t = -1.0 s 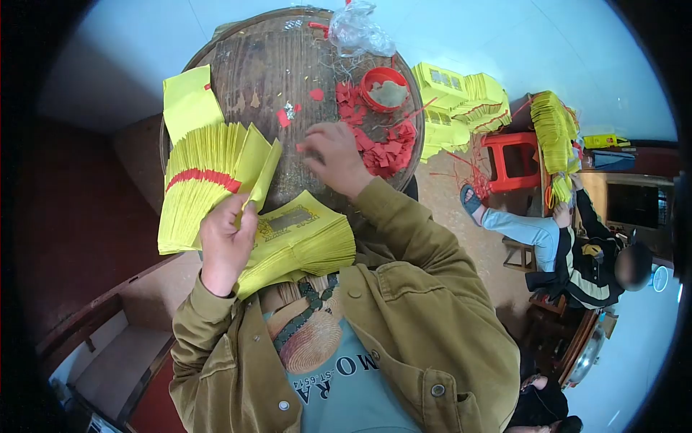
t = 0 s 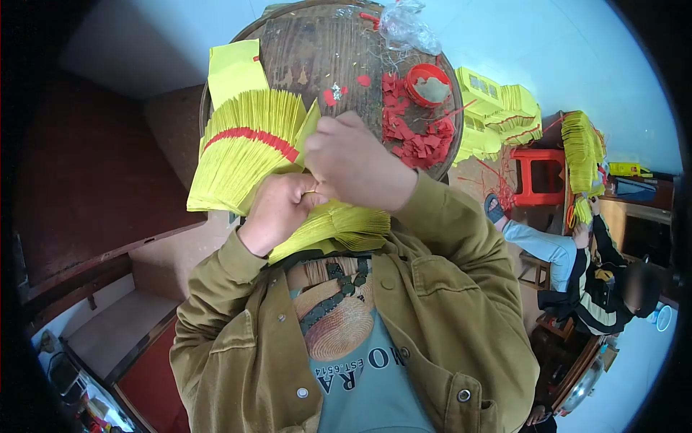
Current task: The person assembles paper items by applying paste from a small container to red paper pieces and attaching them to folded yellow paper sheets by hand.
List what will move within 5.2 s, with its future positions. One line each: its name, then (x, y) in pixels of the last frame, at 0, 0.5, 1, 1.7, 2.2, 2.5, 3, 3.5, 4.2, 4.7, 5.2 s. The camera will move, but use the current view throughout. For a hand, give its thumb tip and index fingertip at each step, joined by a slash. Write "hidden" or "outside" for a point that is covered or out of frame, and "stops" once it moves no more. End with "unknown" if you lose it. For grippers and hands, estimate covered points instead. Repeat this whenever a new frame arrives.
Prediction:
folded yellow paper sheet: (311, 186) (326, 183) (322, 177) (309, 130) stops
folded yellow paper sheet: (326, 201) (326, 201) (326, 201) (314, 194) (319, 184) (322, 166) (307, 151) (313, 161) (330, 174) (332, 175) (321, 166)
small red paper piece: (327, 160) (314, 183) (312, 179) hidden hidden hidden hidden hidden hidden hidden hidden
left hand: (323, 195)/(317, 191) (321, 185)/(308, 176) (306, 185)/(305, 182) (321, 216)/(320, 184) (305, 192)/(301, 189) (307, 189)/(305, 187) (296, 172)/(295, 168) (303, 176)/(301, 173) (317, 190)/(306, 180) (311, 180)/(305, 180) (322, 215)/(331, 196)
right hand: (317, 180)/(320, 171) (324, 185)/(317, 164) (337, 172)/(331, 159) (326, 195)/(330, 189) (325, 188)/(319, 182) (340, 145)/(340, 134) (353, 138)/(347, 129) (317, 172)/(314, 169) (333, 181)/(323, 141) (324, 179)/(320, 158) (340, 172)/(337, 160)

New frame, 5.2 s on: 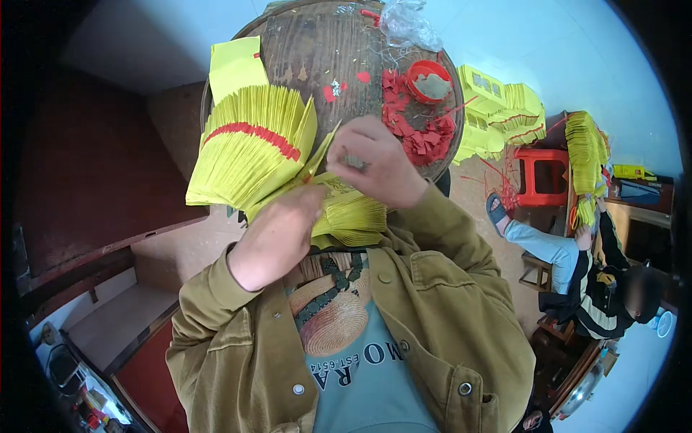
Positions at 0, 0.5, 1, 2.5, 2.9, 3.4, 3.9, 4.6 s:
folded yellow paper sheet: (316, 160) (304, 124) (304, 124) (304, 124) (304, 124) (304, 124) (304, 124) hidden
folded yellow paper sheet: (333, 189) (314, 184) (312, 182) (316, 147) (305, 171) (324, 165) (322, 164) (311, 128)
small red paper piece: (341, 126) (341, 126) (341, 126) (364, 113) (341, 135) (305, 172) hidden hidden
left hand: (315, 209)/(325, 190) (320, 206)/(309, 167) (303, 182)/(292, 186) (296, 168)/(295, 164) (304, 177)/(305, 171) (315, 181)/(305, 175) (300, 170)/(298, 169) (315, 205)/(313, 177)
right hand: (334, 166)/(331, 155) (321, 186)/(325, 176) (324, 184)/(317, 178) (367, 122)/(363, 113) (319, 168)/(319, 166) (322, 171)/(309, 148) (322, 169)/(315, 156) (328, 206)/(331, 194)

